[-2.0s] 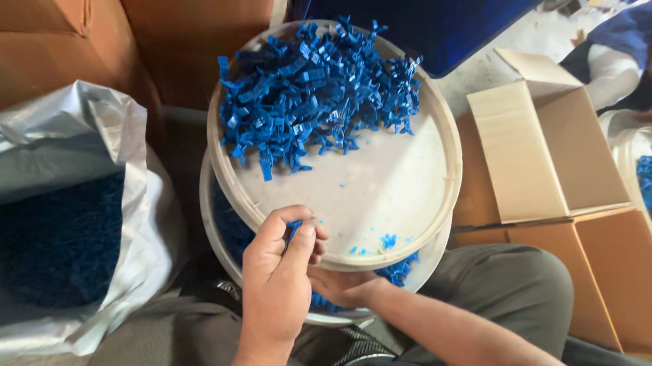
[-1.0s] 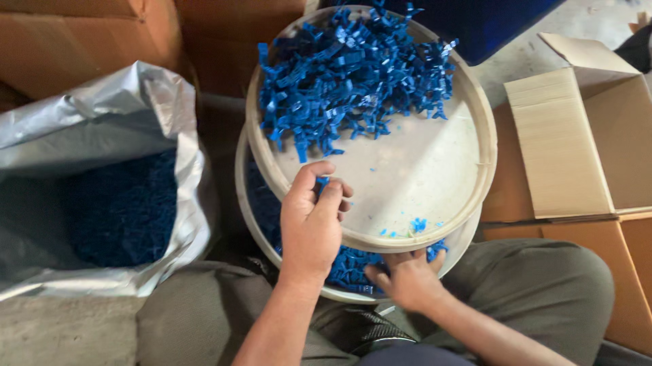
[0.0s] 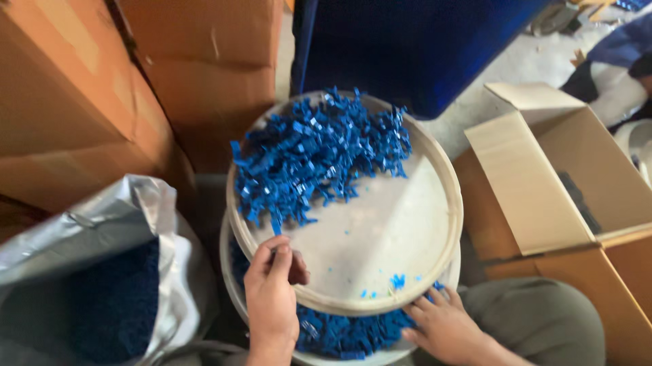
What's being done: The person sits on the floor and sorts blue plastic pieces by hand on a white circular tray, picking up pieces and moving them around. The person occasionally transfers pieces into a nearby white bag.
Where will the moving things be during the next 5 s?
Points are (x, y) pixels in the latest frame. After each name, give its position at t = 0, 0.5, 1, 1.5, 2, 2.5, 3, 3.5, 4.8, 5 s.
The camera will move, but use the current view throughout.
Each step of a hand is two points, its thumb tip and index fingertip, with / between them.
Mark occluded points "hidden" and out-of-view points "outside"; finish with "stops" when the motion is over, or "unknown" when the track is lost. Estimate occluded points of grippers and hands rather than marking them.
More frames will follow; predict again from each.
tangled bunch of blue plastic pieces: hidden hidden (397, 139) (374, 235) (383, 243) (378, 233) (386, 232) (386, 232) (389, 238) (378, 241)
left hand: (284, 247)/(290, 239) (49, 244)/(29, 241) (296, 252)/(291, 233) (356, 277)/(338, 231) (359, 235)/(348, 204) (374, 238)/(370, 220) (376, 232)/(375, 221) (369, 219)/(375, 223) (373, 233)/(373, 230) (378, 231)/(370, 235)
right hand: (410, 336)/(404, 303) (412, 250)/(411, 241) (385, 115)/(384, 115) (381, 235)/(388, 206) (393, 215)/(385, 223) (387, 212)/(372, 215) (396, 230)/(393, 201) (400, 216)/(403, 217) (399, 234)/(404, 223) (387, 244)/(394, 235)

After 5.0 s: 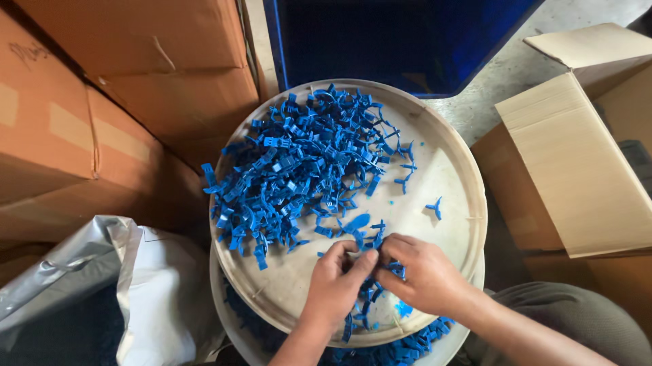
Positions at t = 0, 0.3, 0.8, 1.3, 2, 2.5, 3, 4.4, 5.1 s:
left hand: (370, 256)/(364, 257) (371, 259)/(364, 262) (352, 252)/(357, 248) (362, 252)/(359, 245) (355, 245)/(354, 240) (364, 267)/(365, 259) (362, 274)/(367, 252) (362, 256)/(360, 263) (354, 268)/(355, 259)
right hand: (379, 276)/(388, 263) (374, 274)/(377, 259) (381, 256)/(367, 245) (375, 265)/(369, 256) (378, 261)/(367, 253) (388, 245)/(375, 244) (385, 250)/(379, 242) (371, 271)/(368, 258) (388, 246)/(378, 245)

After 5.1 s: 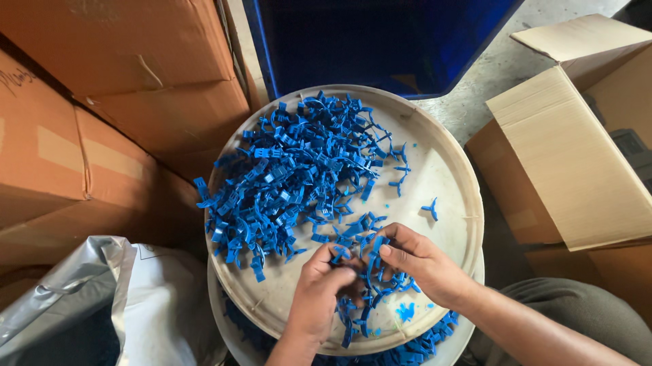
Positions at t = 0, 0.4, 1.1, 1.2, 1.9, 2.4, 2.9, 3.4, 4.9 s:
tangled bunch of blue plastic pieces: (371, 268) (369, 270) (373, 277) (371, 281) (370, 281) (374, 280) (368, 279) (374, 283) (376, 287)
handful of small blue plastic clips: hidden hidden hidden hidden hidden hidden (324, 281) (336, 269) (351, 298)
left hand: (350, 272)/(351, 263) (379, 273)/(368, 278) (362, 269)/(367, 274) (369, 270)/(369, 280) (380, 279)/(370, 286) (379, 284)/(373, 289) (327, 262)/(330, 271) (360, 270)/(356, 269) (358, 276)/(366, 266)
right hand: (383, 249)/(374, 247) (382, 253)/(373, 256) (387, 251)/(382, 264) (378, 258)/(379, 268) (377, 261)/(378, 269) (377, 264)/(379, 271) (418, 249)/(411, 228) (405, 267)/(400, 257) (405, 280)/(398, 270)

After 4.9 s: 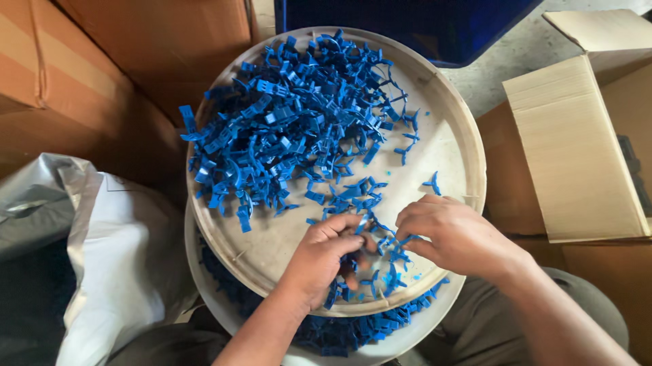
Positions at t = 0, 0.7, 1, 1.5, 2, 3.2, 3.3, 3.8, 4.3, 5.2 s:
tangled bunch of blue plastic pieces: (377, 252) (380, 244) (378, 240) (364, 248) (364, 248) hidden hidden hidden hidden hidden
handful of small blue plastic clips: (348, 260) hidden hidden hidden (315, 244) hidden hidden hidden (347, 308) (316, 301)
left hand: (359, 239)/(369, 230) (366, 230)/(363, 240) (376, 235)/(369, 236) (335, 213)/(333, 219) (320, 223)/(316, 212) (385, 254)/(383, 266) (385, 262)/(383, 273) (402, 276)/(403, 262) (347, 277)/(349, 276) (305, 271)/(317, 266)
right hand: (407, 249)/(401, 238) (406, 201)/(396, 201) (380, 235)/(373, 235) (405, 217)/(410, 215) (394, 254)/(399, 239) (433, 275)/(423, 245) (437, 267)/(424, 236) (433, 245)/(426, 227) (419, 256)/(409, 247) (413, 223)/(411, 208)

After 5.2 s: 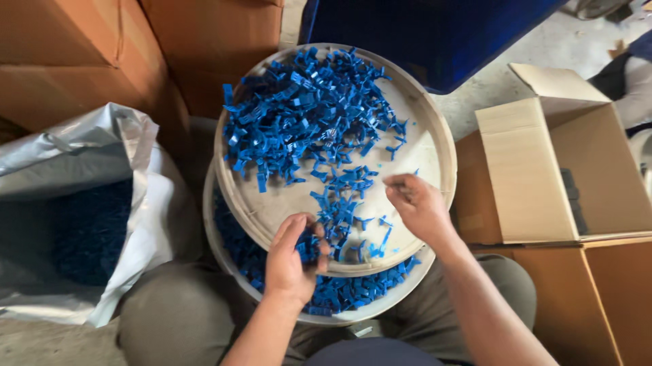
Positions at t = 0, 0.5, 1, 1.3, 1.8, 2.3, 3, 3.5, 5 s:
handful of small blue plastic clips: (308, 246) (314, 247) (312, 246) (313, 246) hidden hidden (316, 252) (155, 230) hidden
left hand: (301, 220)/(310, 220) (309, 220)/(317, 220) (314, 225)/(313, 222) (316, 229)/(317, 220) (343, 240)/(347, 245) (336, 237)/(326, 239) (319, 229)/(323, 225) (118, 207)/(139, 206) (313, 227)/(319, 229)
right hand: (388, 193)/(387, 184) (368, 220)/(373, 212) (338, 257)/(333, 223) (374, 238)/(373, 225) (368, 264)/(364, 259) (351, 254)/(349, 256) (389, 223)/(392, 206) (362, 244)/(365, 239) (393, 210)/(388, 208)

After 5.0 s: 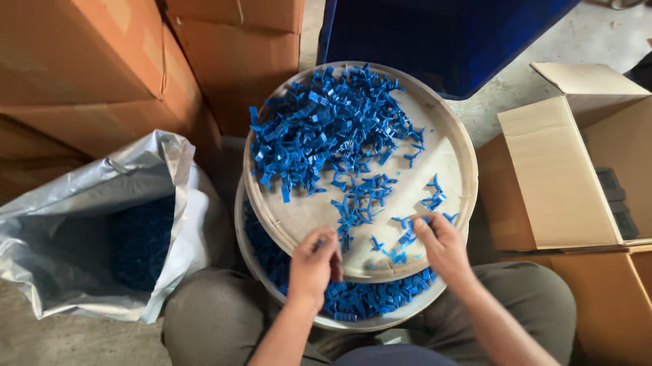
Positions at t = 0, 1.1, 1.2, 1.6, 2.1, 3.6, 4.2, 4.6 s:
left hand: (335, 237)/(341, 239) (317, 226)/(318, 227) (319, 229)/(319, 228) (348, 241)/(355, 250) (340, 237)/(347, 255) (380, 279)/(374, 303) (336, 238)/(341, 256) (330, 243)/(344, 240)
right hand: (414, 221)/(409, 219) (351, 257)/(347, 238) (367, 255)/(358, 237) (389, 252)/(387, 247) (365, 277)/(362, 270) (385, 248)/(368, 243) (397, 227)/(398, 214) (378, 247)/(378, 246)

